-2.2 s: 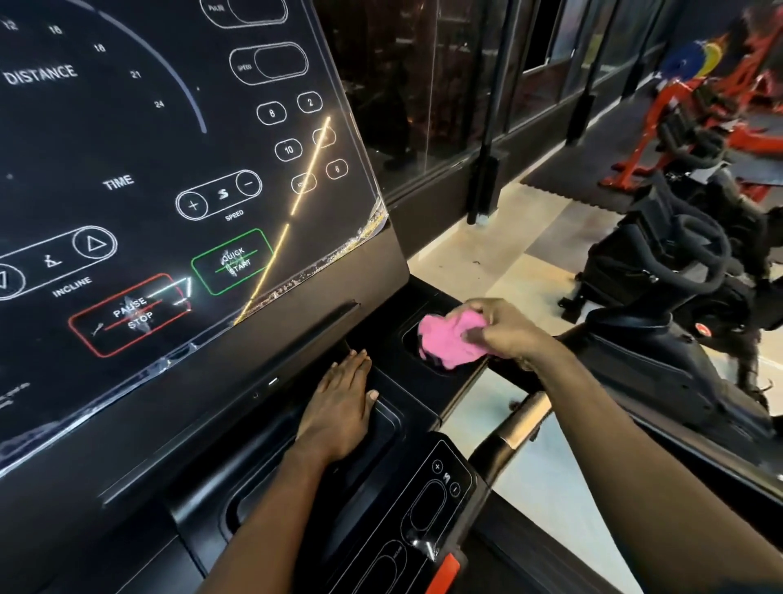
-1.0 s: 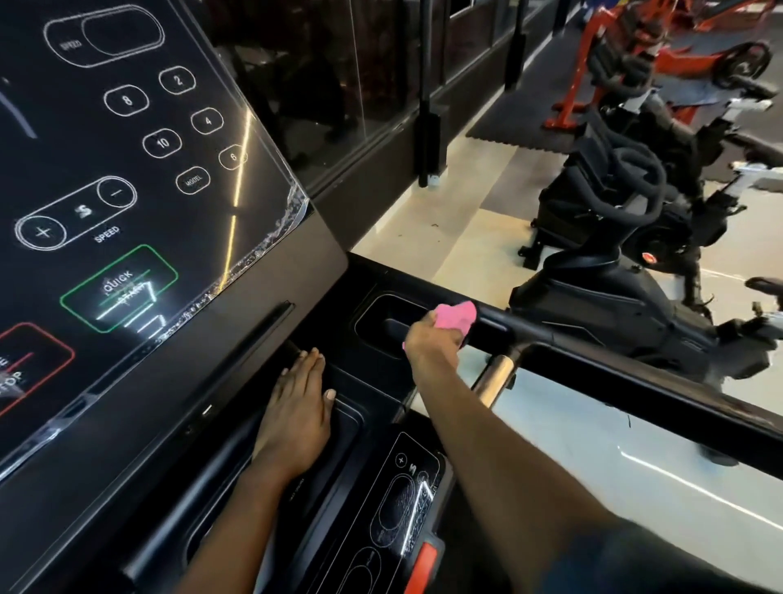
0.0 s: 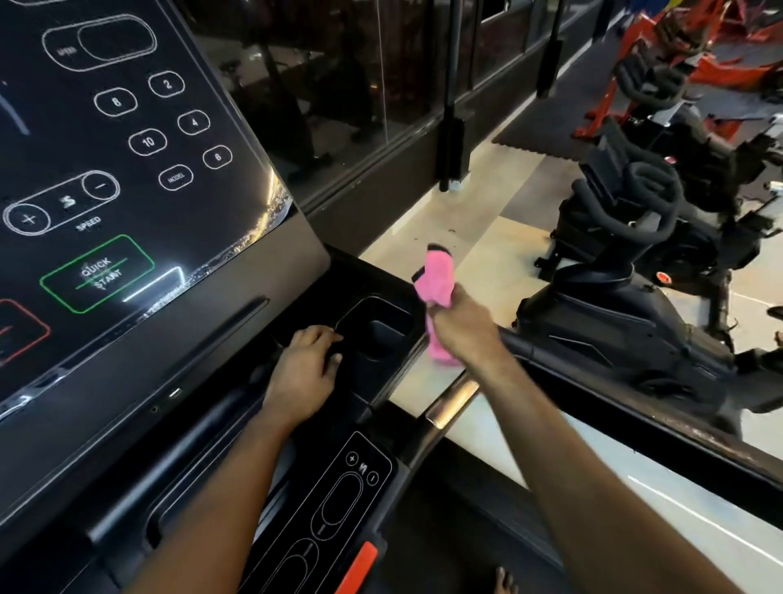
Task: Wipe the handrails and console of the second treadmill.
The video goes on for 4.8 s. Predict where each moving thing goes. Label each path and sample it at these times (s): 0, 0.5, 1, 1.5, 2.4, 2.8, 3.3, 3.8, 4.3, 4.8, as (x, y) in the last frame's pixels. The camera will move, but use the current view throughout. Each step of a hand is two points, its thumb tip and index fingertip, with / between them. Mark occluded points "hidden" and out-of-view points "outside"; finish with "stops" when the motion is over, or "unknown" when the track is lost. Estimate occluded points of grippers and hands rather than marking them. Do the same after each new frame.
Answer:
pink and grey cleaning cloth: (438, 300) (452, 333) (471, 327) (381, 287) (396, 286) (360, 269) (369, 272) (327, 246) (371, 264) (378, 262)
left hand: (335, 358)/(338, 339) (369, 340)/(361, 319) (372, 342)/(362, 321) (372, 335)/(359, 315) (370, 336)/(354, 312) (348, 328)/(351, 302) (343, 334)/(351, 299) (344, 327)/(348, 302) stops
right hand: (431, 302)/(436, 290) (452, 340)/(453, 295) (454, 334)/(465, 326) (363, 272)/(380, 270) (396, 306)/(375, 276) (345, 272)/(346, 255) (364, 271)/(361, 256) (321, 240)/(323, 246) (365, 248)/(363, 275) (372, 250)/(369, 277)

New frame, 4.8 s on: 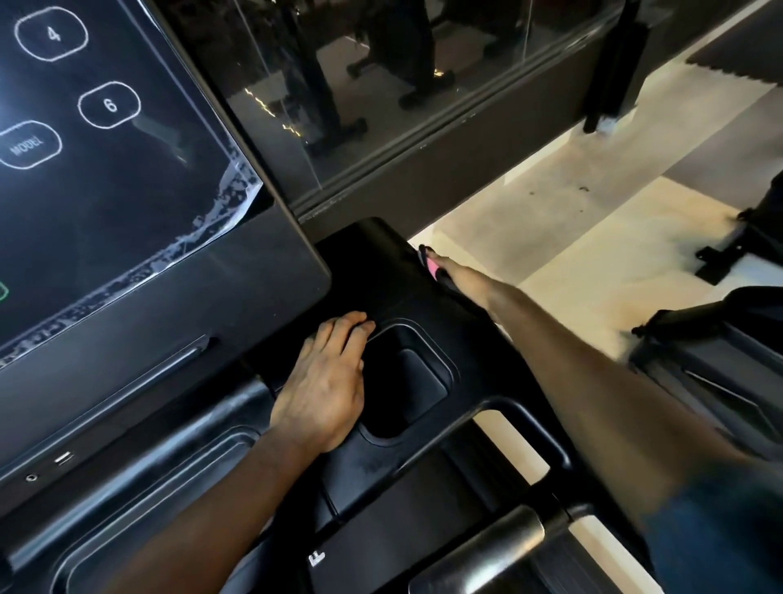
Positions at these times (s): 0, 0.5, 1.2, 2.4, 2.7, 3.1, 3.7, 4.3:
pink and grey cleaning cloth: (433, 266) (428, 290) (443, 289) (516, 361) (486, 398) (424, 426) (444, 539) (507, 559)
left hand: (355, 363)/(369, 325) (351, 368)/(364, 329) (353, 367)/(364, 330) (396, 327)/(408, 300) (375, 330)/(395, 307) (309, 388)/(340, 355) (347, 423)/(371, 403) outside/(299, 556)
right hand: (424, 250)/(419, 282) (413, 282)/(425, 267) (433, 278)/(447, 286) (503, 346)/(514, 342) (436, 397)/(457, 355) (370, 426)/(399, 385) (426, 495)/(444, 490) (479, 532)/(498, 564)

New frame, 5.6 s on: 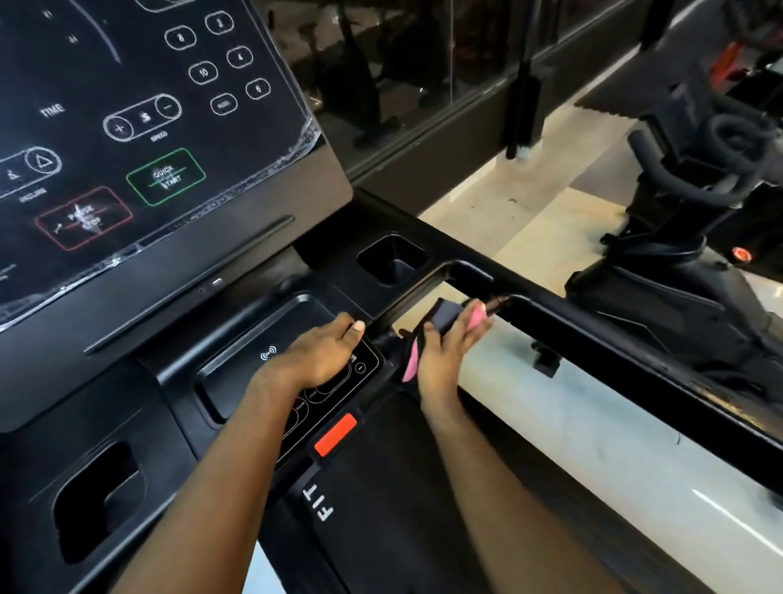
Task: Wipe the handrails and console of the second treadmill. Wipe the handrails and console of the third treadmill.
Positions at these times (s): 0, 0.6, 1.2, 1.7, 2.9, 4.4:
pink and grey cleaning cloth: (440, 332) (434, 332) (434, 329) (461, 319) (403, 346) (445, 366)
left hand: (361, 322)/(357, 330) (362, 326)/(356, 312) (361, 325)/(353, 341) (360, 323)/(353, 335) (359, 322)/(357, 330) (375, 311)/(394, 306)
right hand: (425, 323)/(471, 298) (452, 309)/(468, 327) (452, 307)/(446, 315) (472, 288)/(484, 305) (409, 325)/(439, 340) (461, 336)/(452, 317)

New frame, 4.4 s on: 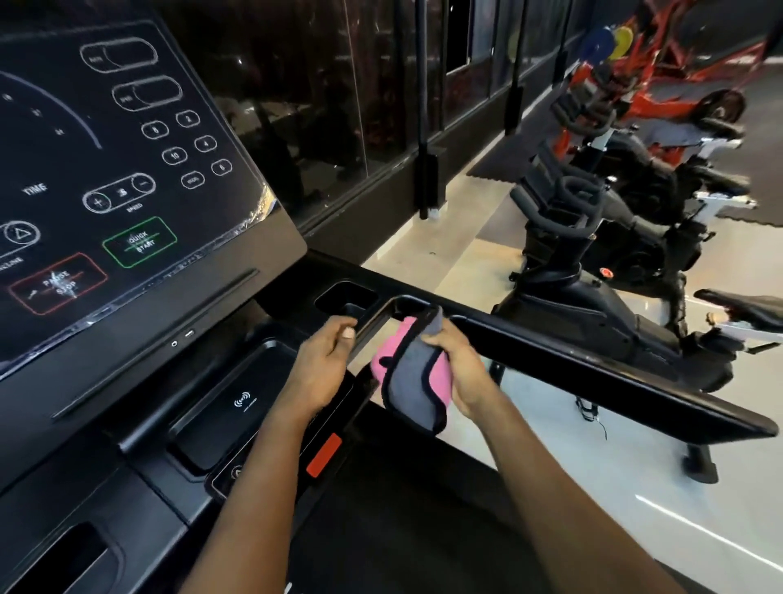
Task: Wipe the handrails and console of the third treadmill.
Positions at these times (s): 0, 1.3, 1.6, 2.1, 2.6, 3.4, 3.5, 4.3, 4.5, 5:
pink and grey cleaning cloth: (414, 370) (468, 315) (478, 349) (520, 349) (506, 337) (468, 323) (477, 344) (495, 270) (498, 255) (505, 222)
left hand: (351, 331)/(365, 325) (452, 269)/(476, 267) (446, 332)/(460, 321) (483, 335)/(496, 339) (457, 239)/(455, 225) (419, 258)/(380, 245) (438, 278)/(396, 244) (415, 251)/(412, 238) (412, 227)/(408, 217) (408, 172)/(403, 180)
right hand: (422, 342)/(412, 328) (503, 315)/(513, 305) (500, 312)/(507, 308) (555, 303)/(560, 295) (579, 325)/(618, 336) (530, 298)/(532, 295) (545, 301)/(547, 297) (589, 251)/(594, 251) (599, 235)/(606, 232) (621, 191)/(618, 198)

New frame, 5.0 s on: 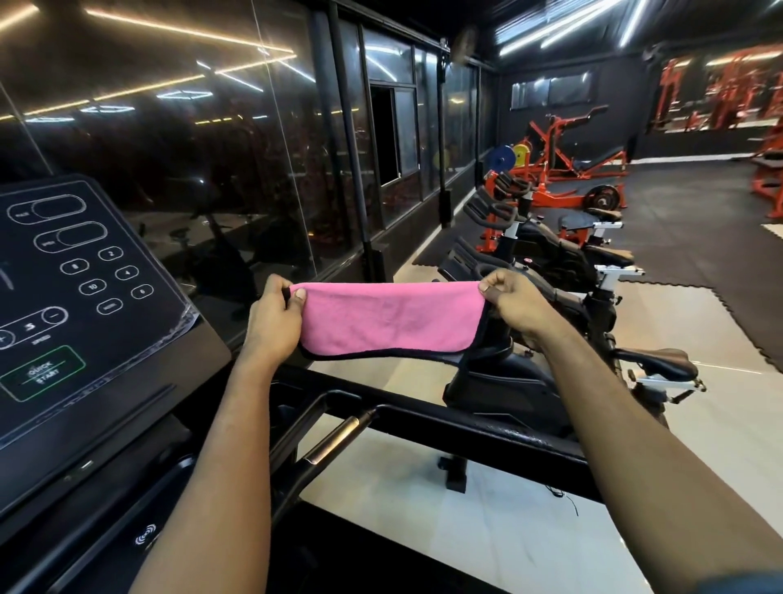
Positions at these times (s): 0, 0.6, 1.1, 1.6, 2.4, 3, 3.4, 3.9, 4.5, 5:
pink and grey cleaning cloth: (390, 320) (387, 317) (399, 357) (417, 393) (459, 407) (382, 390) (361, 389) (372, 391) (376, 391) (400, 396)
left hand: (299, 288)/(296, 294) (289, 289)/(295, 287) (339, 319)/(344, 321) (393, 349)/(409, 348) (428, 406)/(412, 403) (366, 362)/(362, 353) (329, 369)/(333, 371) stops
right hand: (481, 286)/(478, 292) (495, 293)/(489, 285) (440, 326)/(449, 315) (410, 361)/(418, 344) (485, 378)/(474, 368) (423, 380)/(418, 379) (344, 382)/(368, 376) (361, 376)/(376, 387) (363, 373)/(379, 392) (391, 385)/(405, 387)

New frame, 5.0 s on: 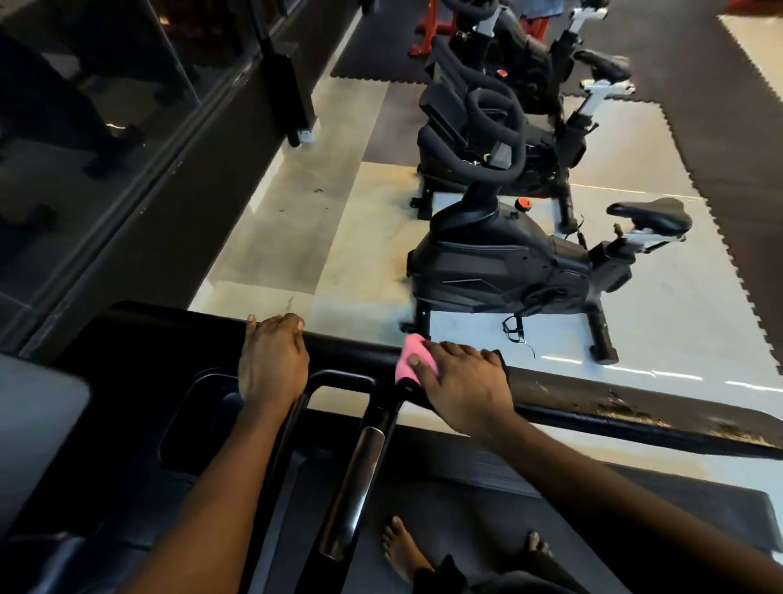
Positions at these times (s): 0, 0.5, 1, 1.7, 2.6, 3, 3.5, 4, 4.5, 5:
pink and grey cleaning cloth: (428, 365) (460, 370) (508, 378) (498, 379) (614, 404) (626, 405) (667, 413) (744, 438) (750, 427) (752, 433)
left hand: (290, 332)/(299, 329) (358, 330)/(353, 343) (363, 336)/(360, 348) (368, 329)/(364, 341) (452, 358)/(441, 368) (442, 357)/(436, 368) (541, 356)/(534, 366) (559, 371)/(542, 386) (556, 374)/(539, 389) (564, 372)/(551, 389)
right hand: (418, 356)/(428, 340) (448, 362)/(461, 358) (481, 357)/(490, 370) (461, 365)/(463, 364) (575, 381)/(573, 394) (594, 390)/(590, 390) (626, 392)/(619, 400) (685, 403)/(669, 402) (709, 399)/(701, 411) (696, 384)/(706, 404)

